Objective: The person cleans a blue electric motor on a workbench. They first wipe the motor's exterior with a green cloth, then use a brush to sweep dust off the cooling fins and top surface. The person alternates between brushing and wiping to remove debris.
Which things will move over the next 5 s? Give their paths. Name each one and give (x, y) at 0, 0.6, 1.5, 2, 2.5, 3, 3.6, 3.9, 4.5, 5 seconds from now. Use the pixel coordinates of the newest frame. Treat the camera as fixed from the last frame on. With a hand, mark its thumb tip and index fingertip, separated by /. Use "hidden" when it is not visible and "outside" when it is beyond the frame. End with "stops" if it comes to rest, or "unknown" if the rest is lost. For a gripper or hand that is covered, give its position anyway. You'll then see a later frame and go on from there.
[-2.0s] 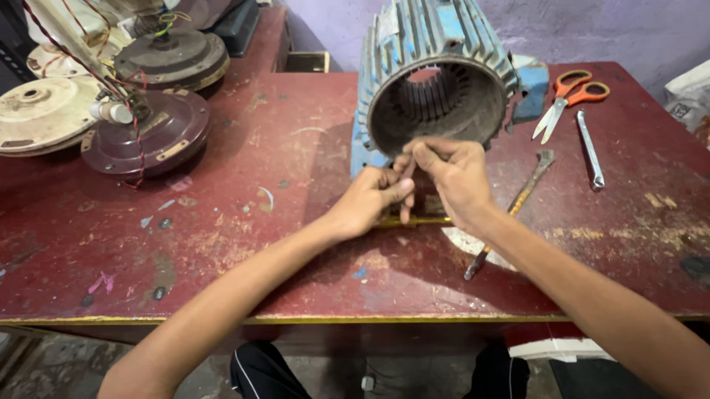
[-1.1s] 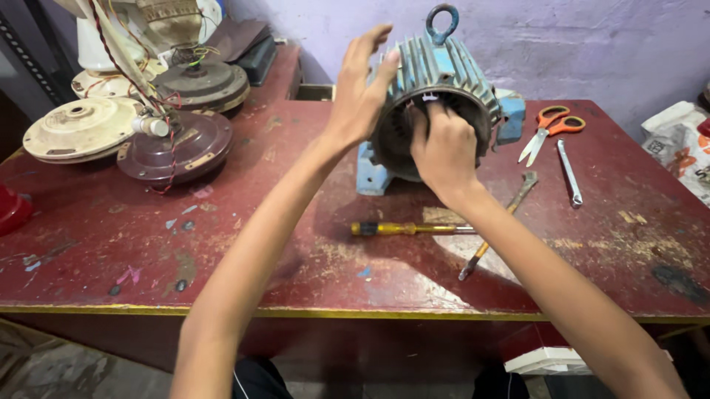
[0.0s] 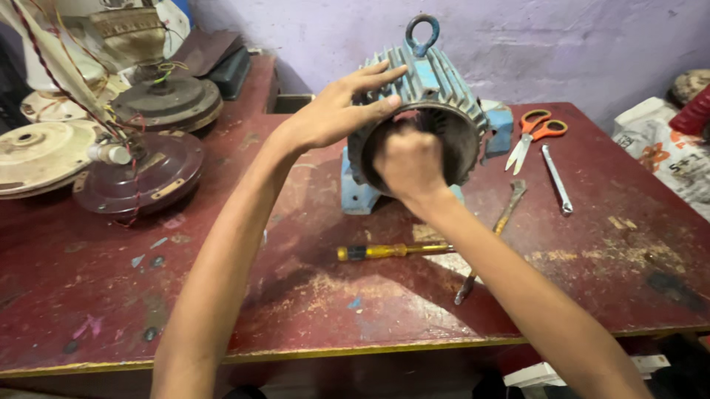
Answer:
small green cloth scrap: hidden hidden hidden hidden (406, 132) (431, 96) (427, 81) (424, 85) (416, 92) (423, 70)
left hand: (398, 106)/(406, 67) (396, 105)/(406, 66) (397, 109)/(406, 69) (397, 110)/(404, 72) (395, 109)/(404, 70) (394, 112)/(403, 71) (396, 112)/(390, 67) (392, 107)/(386, 63) (395, 111)/(392, 69) (396, 112)/(394, 71)
right hand: (381, 148)/(391, 151) (381, 150)/(389, 150) (397, 125)/(404, 135) (379, 156)/(385, 157) (411, 139)/(415, 136) (432, 116)/(432, 102) (440, 81)/(431, 72) (433, 81)/(425, 76) (433, 87)/(422, 82) (441, 73)/(431, 64)

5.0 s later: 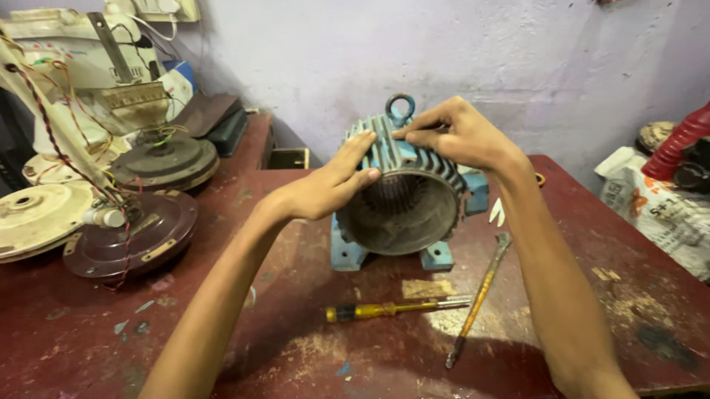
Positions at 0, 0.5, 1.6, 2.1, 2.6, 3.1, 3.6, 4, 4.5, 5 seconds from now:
small green cloth scrap: (397, 137) (398, 145) (410, 159) (406, 140) (420, 151) (408, 153) hidden hidden hidden hidden
left hand: (375, 173)/(374, 136) (377, 171)/(374, 134) (373, 176)/(371, 137) (373, 175)/(371, 138) (372, 175)/(370, 137) (373, 176)/(371, 137) (366, 167)/(365, 126) (353, 144)/(345, 105) (356, 117)/(355, 90) (356, 115)/(352, 76)
right hand: (413, 141)/(403, 132) (411, 145)/(400, 137) (420, 160)/(403, 150) (422, 144)/(410, 134) (433, 154)/(421, 147) (422, 155)/(410, 147) (409, 136)/(398, 127) (390, 113)/(377, 103) (396, 90)/(388, 87) (401, 78)/(391, 75)

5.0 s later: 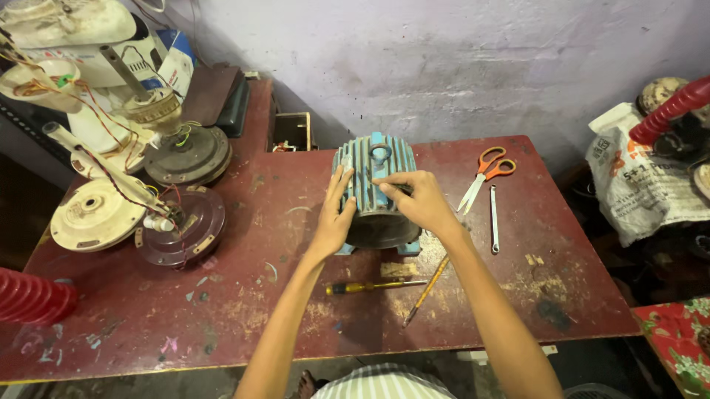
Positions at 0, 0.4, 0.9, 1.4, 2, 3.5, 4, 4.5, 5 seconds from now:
left hand: (353, 201)/(351, 170) (350, 216)/(343, 183) (319, 223)/(314, 200) (340, 209)/(356, 201) (355, 207)/(357, 192) (375, 215)/(350, 188) stops
right hand: (383, 188)/(377, 180) (391, 200)/(383, 191) (412, 193)/(404, 181) (422, 214)/(404, 197) (418, 193)/(405, 181) (422, 203)/(406, 189) (421, 202)/(403, 188) (424, 200)/(409, 188) (418, 197)/(404, 186)

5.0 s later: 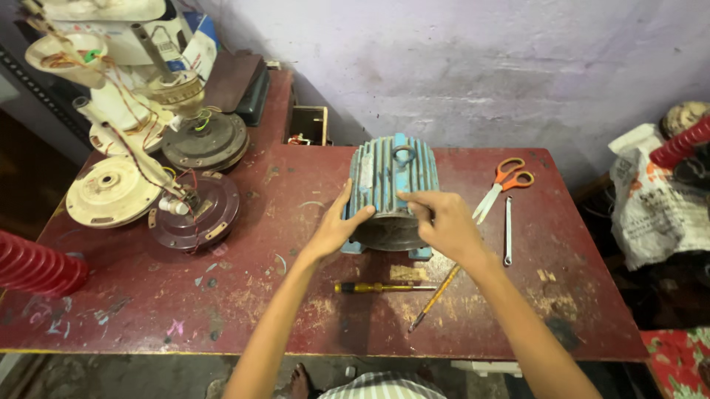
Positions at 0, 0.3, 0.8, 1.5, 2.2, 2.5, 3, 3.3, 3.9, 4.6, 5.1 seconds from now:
right hand: (414, 197)/(402, 185) (419, 200)/(401, 186) (409, 204)/(394, 193) (417, 196)/(405, 184) (419, 192)/(403, 179) (414, 191)/(399, 179) (418, 197)/(396, 187) (414, 186)/(400, 174) (431, 206)/(410, 182) (431, 204)/(414, 177) (442, 200)/(426, 175)

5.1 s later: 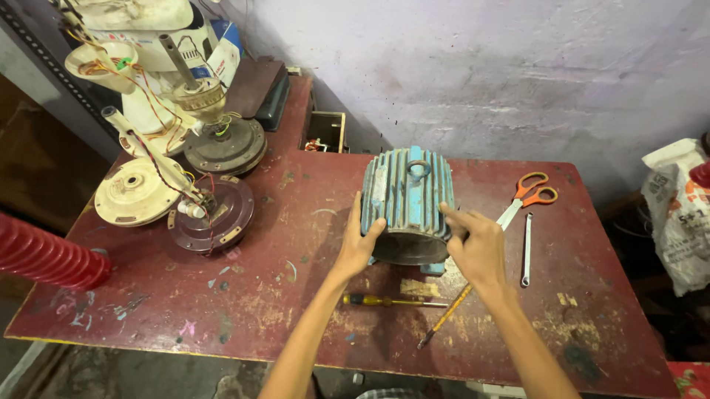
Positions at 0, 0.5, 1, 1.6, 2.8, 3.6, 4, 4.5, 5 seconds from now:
small green cloth scrap: hidden hidden (482, 279) (462, 264) stops
long orange-handled paintbrush: (456, 304) (456, 304) (456, 304) (488, 302) (513, 156) (512, 132) (509, 143) (529, 143) (522, 147)
right hand: (459, 223)/(444, 197) (467, 218)/(455, 198) (473, 278)/(492, 268) (498, 274)/(492, 276) (470, 149)/(466, 161) (466, 154)/(467, 168) (461, 170)/(466, 185) (487, 160)/(483, 174) (480, 167)/(480, 180)

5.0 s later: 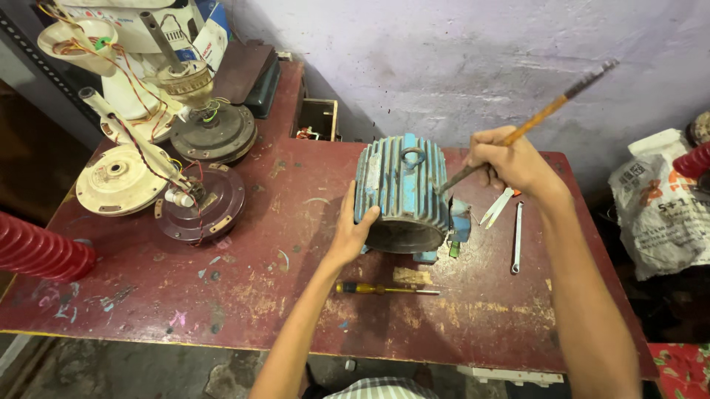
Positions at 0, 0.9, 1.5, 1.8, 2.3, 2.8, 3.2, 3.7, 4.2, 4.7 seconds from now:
long orange-handled paintbrush: (521, 131) (550, 138) (536, 143) (528, 146) (533, 139) (529, 130) (520, 121) (526, 136) (528, 160) (523, 133)
right hand: (474, 153)/(474, 166) (483, 162)/(481, 175) (477, 155)/(481, 166) (485, 154)/(492, 169) (487, 140)/(485, 148) (487, 132)/(484, 139) (491, 134)/(483, 141) (479, 134)/(473, 144) (471, 186)/(476, 198) (476, 170)/(479, 182)

